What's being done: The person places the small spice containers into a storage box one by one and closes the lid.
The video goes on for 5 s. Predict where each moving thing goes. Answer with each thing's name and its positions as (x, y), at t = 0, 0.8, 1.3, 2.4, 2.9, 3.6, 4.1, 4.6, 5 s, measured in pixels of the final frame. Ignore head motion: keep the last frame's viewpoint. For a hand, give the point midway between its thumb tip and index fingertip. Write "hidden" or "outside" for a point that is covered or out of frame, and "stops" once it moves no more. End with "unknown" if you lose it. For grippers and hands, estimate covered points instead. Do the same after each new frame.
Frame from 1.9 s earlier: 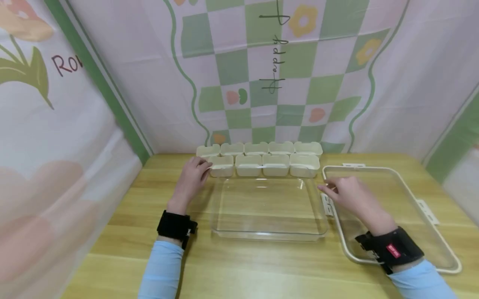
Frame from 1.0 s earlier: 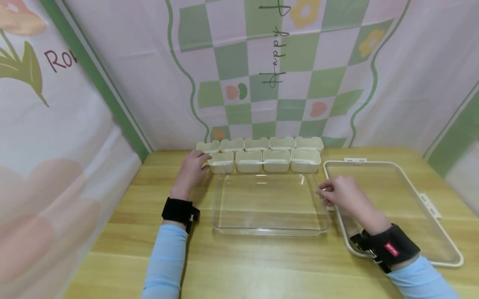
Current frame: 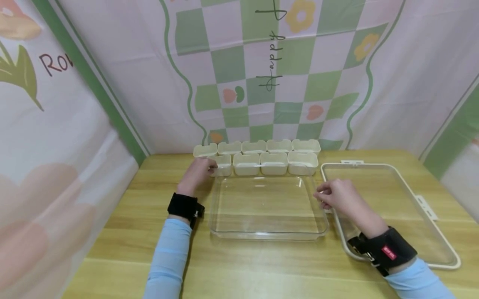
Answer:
small cream spice container: (219, 165) (214, 165) (209, 161) (221, 163) (230, 166) (236, 172) (237, 179) stops
left hand: (226, 170) (220, 168) (214, 166) (225, 168) (231, 173) (238, 174) (237, 177) (234, 179) (234, 179)

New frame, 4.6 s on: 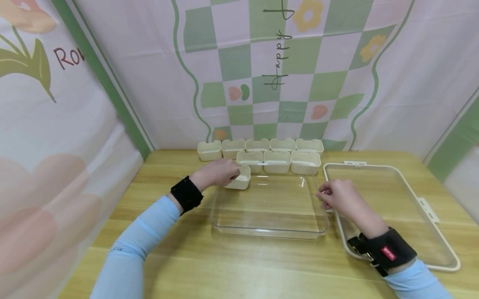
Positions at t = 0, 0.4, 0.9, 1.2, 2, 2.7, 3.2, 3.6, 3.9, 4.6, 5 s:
left hand: (237, 176) (237, 176) (236, 177) (236, 178) (238, 182) (245, 162) (248, 156) (248, 156) (249, 159) (244, 156) (244, 159)

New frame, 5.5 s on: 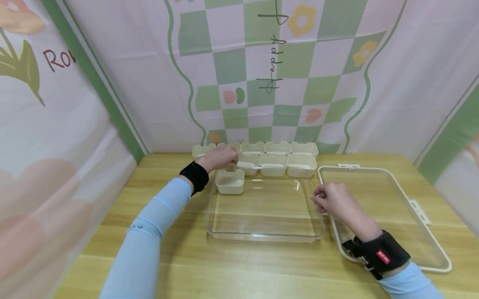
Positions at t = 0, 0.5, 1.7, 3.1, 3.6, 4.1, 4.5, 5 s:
small cream spice container: (248, 164) (246, 163) (244, 162) (253, 157) (260, 162) (266, 167) (271, 170) (273, 174)
left hand: (241, 165) (242, 164) (244, 164) (252, 165) (258, 170) (263, 173) (268, 177) (270, 179)

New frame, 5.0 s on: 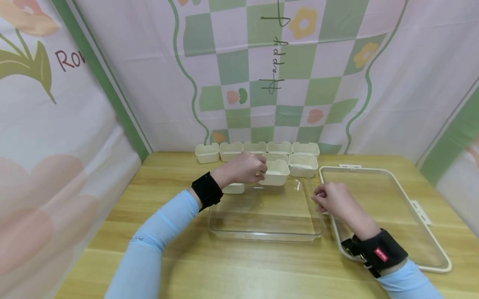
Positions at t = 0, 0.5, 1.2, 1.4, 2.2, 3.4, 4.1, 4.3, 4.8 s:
small cream spice container: (274, 173) (270, 177) (267, 181) (266, 180) (261, 181) stops
left hand: (271, 177) (266, 177) (265, 179) (264, 178) (260, 178) (259, 179) (257, 181) (257, 182) (261, 176)

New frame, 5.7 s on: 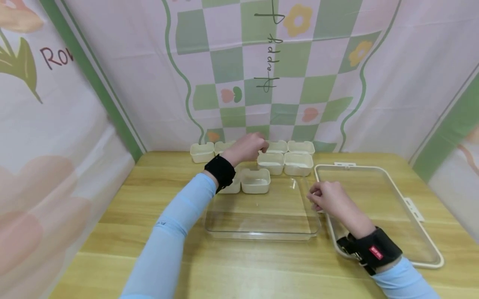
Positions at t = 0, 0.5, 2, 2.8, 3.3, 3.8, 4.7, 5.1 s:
small cream spice container: (271, 163) (271, 163) (272, 164) (272, 163) (271, 156) (272, 153) (283, 158) (288, 163)
left hand: (268, 151) (266, 156) (269, 158) (268, 158) (268, 156) (269, 156) (281, 162) (282, 165)

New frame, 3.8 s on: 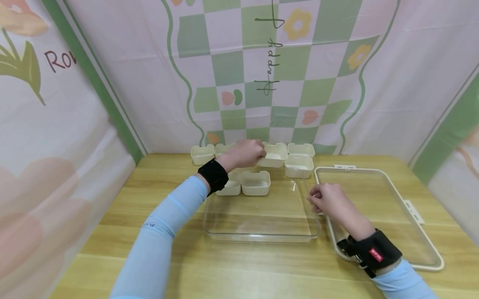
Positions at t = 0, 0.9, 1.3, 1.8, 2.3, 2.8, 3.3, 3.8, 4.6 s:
small cream spice container: (272, 155) (283, 160) (288, 164) (292, 169) (292, 174) (292, 177) (291, 178) (289, 180) (287, 182)
left hand: (269, 158) (281, 164) (282, 166) (286, 170) (283, 174) (284, 178) stops

